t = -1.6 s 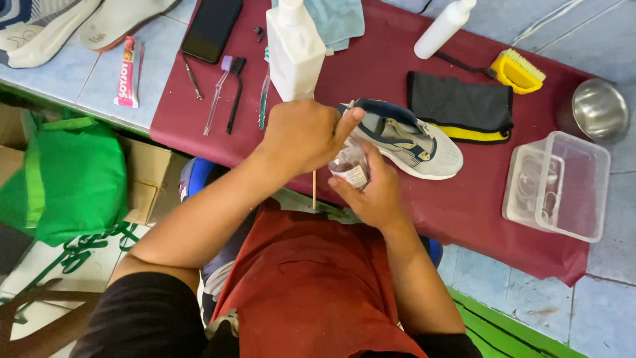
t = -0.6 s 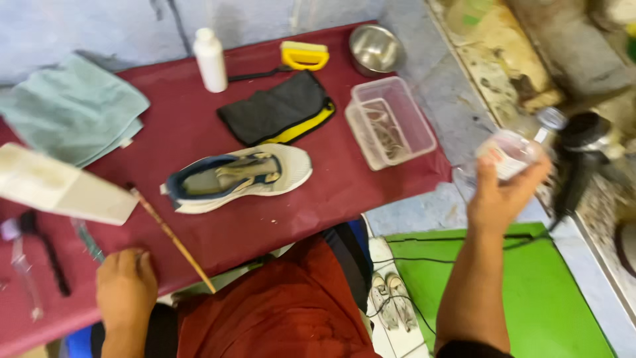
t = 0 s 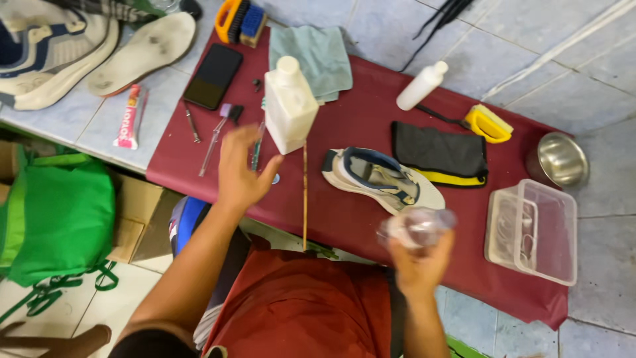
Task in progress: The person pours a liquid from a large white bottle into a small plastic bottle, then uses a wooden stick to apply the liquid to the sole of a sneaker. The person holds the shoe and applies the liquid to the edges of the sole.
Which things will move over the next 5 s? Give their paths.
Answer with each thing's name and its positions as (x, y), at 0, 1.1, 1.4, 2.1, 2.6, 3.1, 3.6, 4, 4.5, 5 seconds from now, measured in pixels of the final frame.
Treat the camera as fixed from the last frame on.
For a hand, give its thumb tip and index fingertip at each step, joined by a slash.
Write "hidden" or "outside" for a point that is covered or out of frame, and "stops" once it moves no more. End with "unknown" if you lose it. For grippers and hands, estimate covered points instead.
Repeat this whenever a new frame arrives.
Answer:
small clear plastic bottle: (417, 228) (348, 215) (348, 215) (348, 215) (348, 215) (348, 215) (348, 215) (348, 215) (381, 230) (400, 267)
large white bottle: (290, 109) (275, 104) (249, 195) (455, 284) (439, 240) (440, 238) (452, 244) (454, 242) (460, 242) (515, 278)
white screw cap: (287, 68) (230, 61) (200, 167) (486, 269) (478, 228) (344, 153) (297, 161) stops
grey and navy sneaker: (383, 182) (375, 179) (379, 150) (381, 145) stops
left hand: (280, 156)/(262, 136) (255, 63)/(253, 56) (233, 172)/(226, 155) (505, 291)/(506, 255) (504, 242)/(499, 210) (351, 151)/(340, 143) (300, 169)/(298, 158) (335, 221)/(340, 176) (386, 253)/(390, 211) (398, 290)/(406, 237)
right hand: (396, 240)/(424, 219) (373, 211)/(414, 179) (372, 173)/(407, 149) (429, 263)/(447, 249) (422, 249)/(460, 243) (417, 246)/(463, 242) (424, 250)/(459, 241) (428, 248)/(461, 240) (434, 251)/(485, 251) (495, 285)/(544, 292)

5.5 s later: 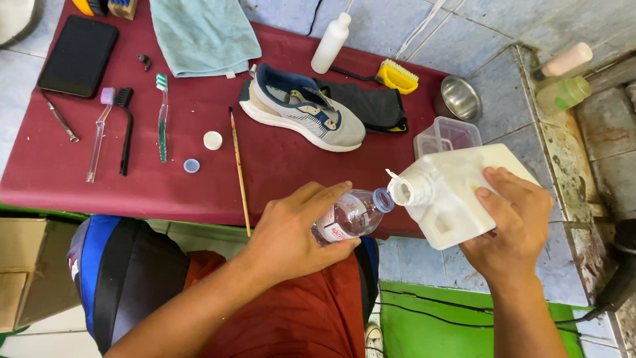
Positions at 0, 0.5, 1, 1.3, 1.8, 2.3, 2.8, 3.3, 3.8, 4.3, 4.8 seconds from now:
large white bottle: (465, 194) (479, 188) (492, 186) (496, 184) (501, 184) (507, 183) (511, 182) (514, 182) stops
right hand: (443, 203)/(483, 197) (459, 196)/(488, 196) (477, 196)/(490, 196) (481, 193)/(490, 196) (484, 189)/(492, 201) (487, 195)/(494, 203) (488, 196)/(497, 204) (493, 194)/(500, 204) (498, 195)/(502, 203) (501, 197)/(507, 202) (501, 199)/(507, 205)

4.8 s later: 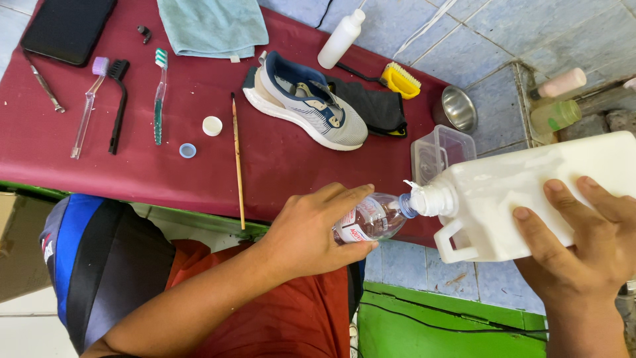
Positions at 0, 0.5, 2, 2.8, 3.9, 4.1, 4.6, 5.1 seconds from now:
small clear plastic bottle: (372, 218) (371, 217) (350, 194) (346, 184) (297, 167) stops
large white bottle: (530, 196) (529, 195) (418, 198) (416, 192) (402, 197) (396, 196) (374, 200) (378, 201)
white screw cap: (212, 125) (212, 125) (212, 125) (212, 125) (212, 125) (227, 121) (271, 109) (415, 168)
left hand: (371, 246)/(372, 186) (371, 246)/(371, 185) (354, 216)/(355, 167) (354, 213)/(356, 165) (311, 207)/(292, 135) (256, 135)/(257, 115) (273, 122)/(268, 102) (414, 169)/(406, 163)
right hand: (512, 211)/(519, 217) (510, 213)/(519, 217) (403, 219)/(441, 200) (386, 214)/(438, 188) (383, 206)/(431, 195) (364, 202)/(418, 190) (350, 213)/(387, 201) (357, 207)/(391, 197)

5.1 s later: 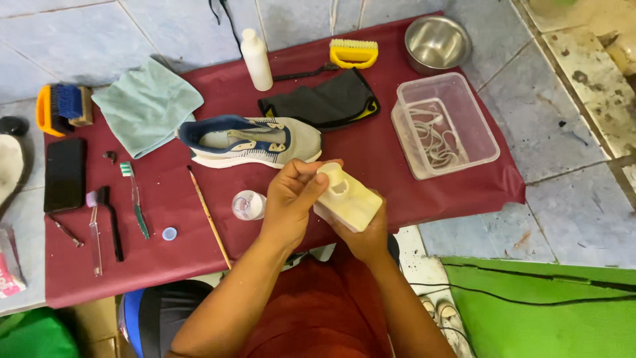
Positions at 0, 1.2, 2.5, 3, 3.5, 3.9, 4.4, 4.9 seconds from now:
large white bottle: (348, 200) (363, 245) outside outside outside outside outside outside
white screw cap: (324, 174) (323, 236) outside outside outside outside outside hidden
left hand: (325, 174)/(325, 166) (346, 245)/(347, 221) outside outside outside outside outside (61, 264)/(31, 268)
right hand: (326, 217)/(361, 190) (360, 260)/(390, 217) outside/(133, 304) (200, 332)/(220, 330) outside (107, 307)/(103, 318) (197, 319)/(197, 315) (265, 232)/(293, 195)

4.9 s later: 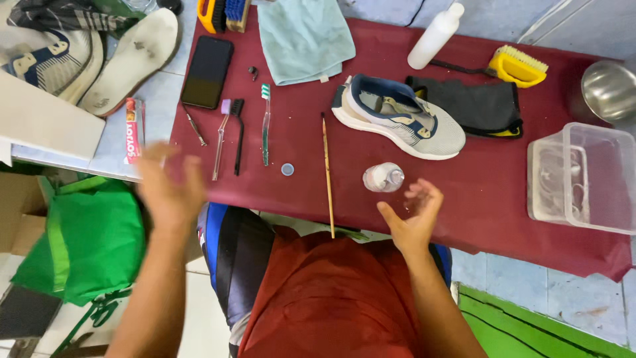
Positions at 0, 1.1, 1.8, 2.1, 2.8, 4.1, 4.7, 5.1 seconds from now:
small clear plastic bottle: (384, 178) (408, 178) (407, 239) (522, 117) outside outside (560, 51) (515, 53)
small blue bottle cap: (287, 169) (411, 168) (416, 192) (605, 56) outside outside outside (592, 18)
left hand: (194, 157)/(173, 150) (412, 176)/(416, 156) (419, 211)/(441, 158) (347, 184)/(349, 133) (317, 213)/(316, 169) (323, 219)/(324, 180) (325, 218)/(327, 180) (327, 215)/(329, 178)
right hand: (380, 203)/(423, 181) (382, 175)/(410, 147) (409, 257)/(391, 210) (494, 158)/(510, 59) outside (561, 37)/outside (569, 75)/outside (484, 77)/(536, 12)

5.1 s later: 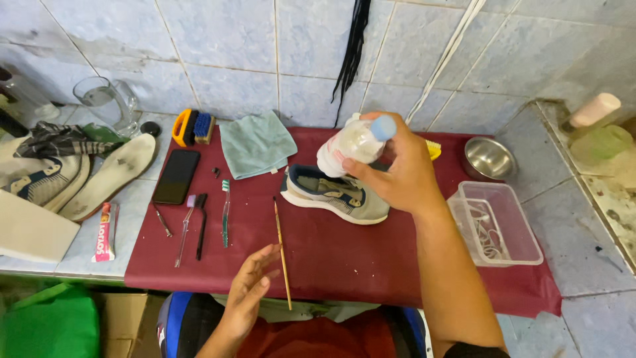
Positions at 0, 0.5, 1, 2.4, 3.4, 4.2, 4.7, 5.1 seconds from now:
small clear plastic bottle: (352, 147) (347, 180) (344, 165) (312, 200) (329, 268) (242, 246) (217, 254) (280, 247)
small blue bottle cap: (383, 127) (382, 134) (366, 152) (333, 171) (357, 249) (389, 234) stops
thin wooden stick brush: (282, 254) (282, 254) (282, 254) (282, 254) (282, 254) (282, 254) (266, 255) (401, 222)
left hand: (268, 279)/(271, 248) (271, 275)/(274, 246) (270, 276)/(274, 248) (328, 234)/(293, 180) (333, 296)/(337, 255) (260, 259)/(242, 226) (238, 266)/(216, 237) (289, 263)/(278, 230)
right hand: (344, 162)/(362, 125) (361, 177)/(357, 159) (341, 178)/(354, 145) (305, 216)/(322, 178) (360, 261)/(349, 244) (341, 249)/(336, 242) (279, 247)/(277, 250) (402, 227)/(411, 222)

